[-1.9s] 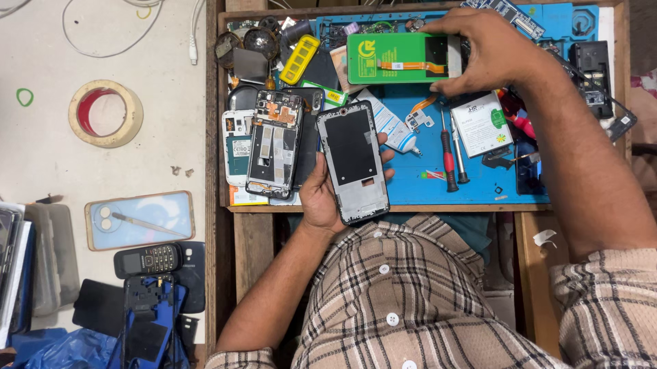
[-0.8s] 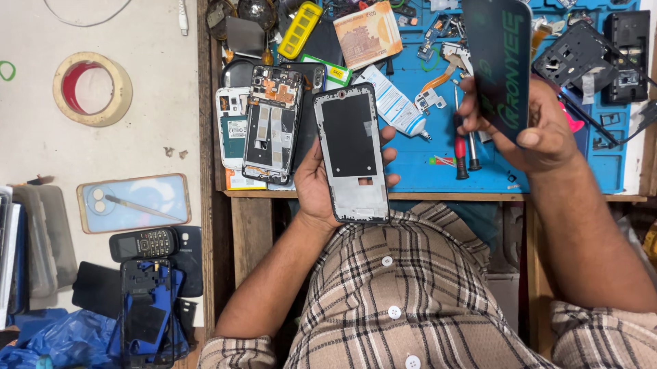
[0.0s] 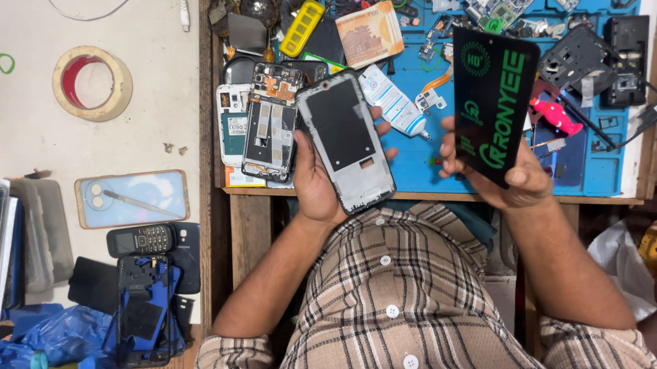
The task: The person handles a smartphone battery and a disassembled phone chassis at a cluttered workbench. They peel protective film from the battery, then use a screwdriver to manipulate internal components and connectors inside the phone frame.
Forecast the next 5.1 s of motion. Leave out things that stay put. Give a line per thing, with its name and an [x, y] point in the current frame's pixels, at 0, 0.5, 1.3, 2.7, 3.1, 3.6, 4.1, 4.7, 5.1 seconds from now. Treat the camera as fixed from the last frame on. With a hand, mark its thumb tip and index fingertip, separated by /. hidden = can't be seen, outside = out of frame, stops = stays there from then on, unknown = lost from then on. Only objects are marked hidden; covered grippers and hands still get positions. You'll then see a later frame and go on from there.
grey and black phone chassis frame: [345, 141] [335, 138] [341, 136] [339, 128] [337, 128] [336, 129] [315, 138] [325, 148] [317, 137]
black RONYEE replacement screen with green back: [493, 105] [486, 119] [401, 164] [390, 184] [386, 190] [387, 190] [366, 208] [367, 224] [367, 213]
left hand: [293, 132]/[354, 100] [283, 135]/[342, 100] [375, 180]/[356, 107] [357, 184]/[363, 110] [354, 186]/[364, 114] [355, 190]/[363, 115] [333, 225]/[353, 120] [319, 245]/[373, 127] [307, 222]/[360, 108]
right hand: [516, 176]/[453, 124] [507, 186]/[442, 137] [418, 227]/[421, 157] [409, 228]/[407, 220] [402, 236]/[394, 221] [399, 227]/[398, 214] [426, 195]/[375, 217] [421, 214]/[356, 230] [422, 212]/[357, 231]

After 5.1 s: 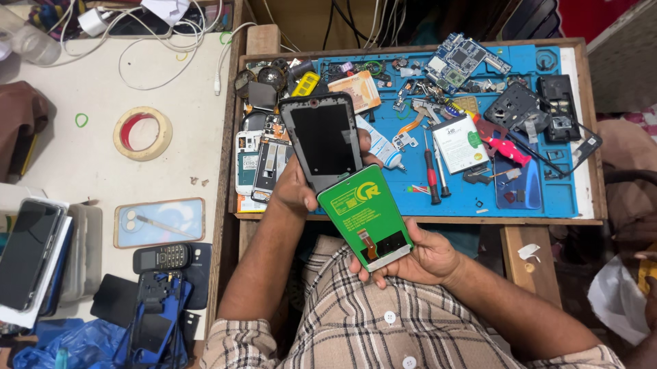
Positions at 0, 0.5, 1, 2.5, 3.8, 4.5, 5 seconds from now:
grey and black phone chassis frame: [322, 142] [335, 139] [348, 138] [373, 163] [359, 169] stops
black RONYEE replacement screen with green back: [365, 217] [385, 212] [412, 201] [479, 150] [477, 147] [471, 148] [471, 147]
left hand: [315, 206]/[354, 125] [336, 186]/[365, 119] [318, 144]/[368, 103] [354, 173]/[363, 129] [342, 176]/[345, 136] [341, 179]/[346, 147] [343, 176]/[347, 146]
right hand: [411, 214]/[358, 234] [437, 226]/[374, 229] [468, 225]/[401, 221] [529, 183]/[463, 154] [524, 178]/[463, 153] [515, 182]/[465, 156] [515, 182]/[464, 155]

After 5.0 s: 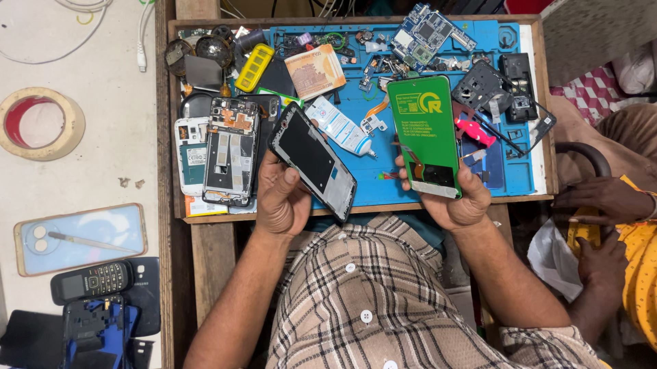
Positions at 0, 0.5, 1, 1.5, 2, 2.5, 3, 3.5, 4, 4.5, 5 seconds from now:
grey and black phone chassis frame: [313, 161] [314, 162] [319, 164] [324, 165] [316, 164] [303, 164] [300, 160] [295, 162] hidden hidden hidden
black RONYEE replacement screen with green back: [425, 135] [422, 135] [420, 135] [392, 145] [374, 175] [348, 164] [347, 166] [336, 167] [334, 168] [335, 171] [337, 179]
left hand: [294, 172]/[296, 136] [294, 174]/[297, 125] [301, 174]/[303, 126] [302, 176]/[305, 127] [298, 177]/[306, 131] [314, 187]/[313, 140] [316, 185]/[312, 139] [318, 194]/[314, 147] [321, 198]/[316, 142] [323, 200]/[320, 139] [322, 208]/[313, 147]
right hand: [469, 171]/[417, 143] [466, 170]/[416, 142] [461, 173]/[412, 144] [429, 199]/[404, 156] [391, 225]/[395, 174] [363, 217]/[371, 167] [362, 218]/[371, 164] [353, 222]/[357, 170] [352, 224]/[354, 176] [353, 225]/[354, 177] [355, 232]/[351, 182]

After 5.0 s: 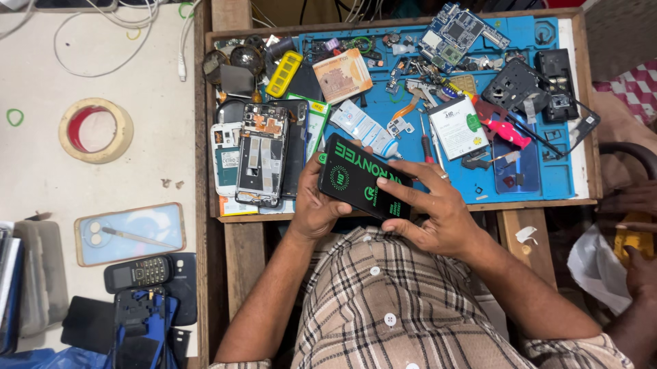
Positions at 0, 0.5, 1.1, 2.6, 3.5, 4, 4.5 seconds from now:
black RONYEE replacement screen with green back: [365, 179] [357, 176] [339, 176] [360, 203] [373, 213] [376, 213] [377, 216]
left hand: [350, 208]/[342, 148] [334, 196]/[339, 140] [295, 180]/[314, 132] [351, 187]/[358, 173] [369, 201]/[371, 187] [376, 199]/[375, 182] [371, 197]/[377, 174]
right hand: [383, 232]/[380, 183] [372, 231]/[369, 180] [377, 217]/[361, 192] [386, 208]/[384, 195] [383, 178]/[378, 168] [367, 193]/[366, 169] [359, 185]/[364, 171]

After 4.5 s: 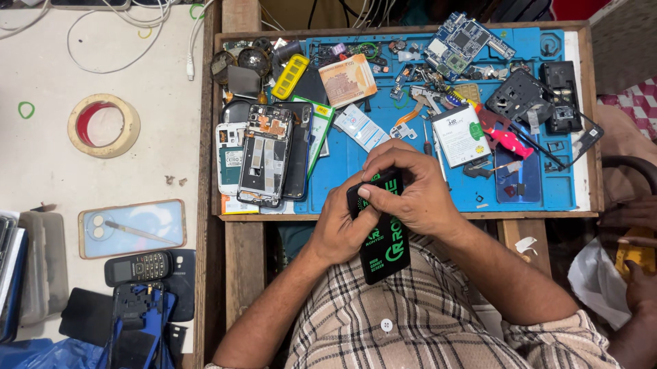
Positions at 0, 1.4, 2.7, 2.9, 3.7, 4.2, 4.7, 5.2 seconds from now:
black RONYEE replacement screen with green back: [381, 224] [356, 177] [387, 204] [392, 199] [403, 188] [423, 185] [424, 178] [430, 172]
left hand: [375, 205]/[382, 182] [332, 144]/[357, 133] [391, 194]/[385, 179] [393, 188]/[390, 170] [394, 179]/[393, 153] [376, 172]/[398, 128] [380, 197]/[405, 166] [383, 231]/[396, 204]
right hand: [364, 192]/[368, 179] [381, 230]/[370, 220] [395, 189]/[387, 177] [397, 180]/[390, 170] [405, 164]/[397, 154] [427, 154]/[415, 145] [434, 142]/[420, 138] [441, 139]/[425, 135]

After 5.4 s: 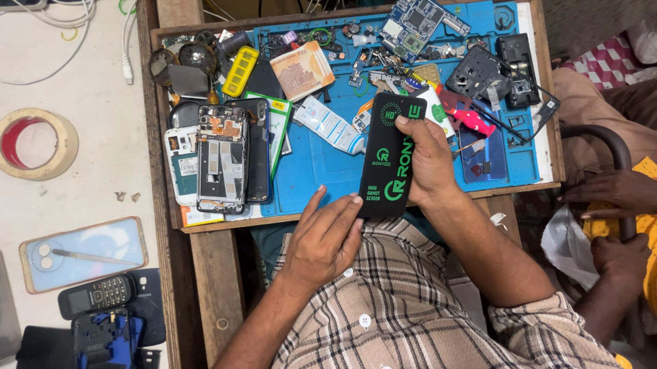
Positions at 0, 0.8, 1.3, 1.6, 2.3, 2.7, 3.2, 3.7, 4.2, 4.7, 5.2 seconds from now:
black RONYEE replacement screen with green back: [392, 155] [379, 172] [377, 176] [376, 176] [373, 167] [376, 140] [396, 140] [401, 147] [392, 161] [395, 158] [404, 150]
left hand: [357, 223]/[360, 198] [364, 182]/[335, 135] [369, 163]/[358, 136] [369, 167]/[359, 141] [357, 166]/[354, 148] [329, 153]/[321, 143] [364, 180]/[349, 168] [383, 211]/[366, 187] [344, 137]/[365, 100] [357, 147]/[382, 118] [362, 192]/[380, 165]
right hand: [400, 120]/[385, 119] [383, 142]/[369, 132] [382, 143]/[366, 139] [379, 147]/[366, 141] [376, 181]/[383, 142] [427, 153]/[430, 123] [399, 145]/[389, 139] [402, 147]/[393, 141] [388, 161]/[380, 146] [392, 156]/[383, 144] [400, 153]/[393, 140]

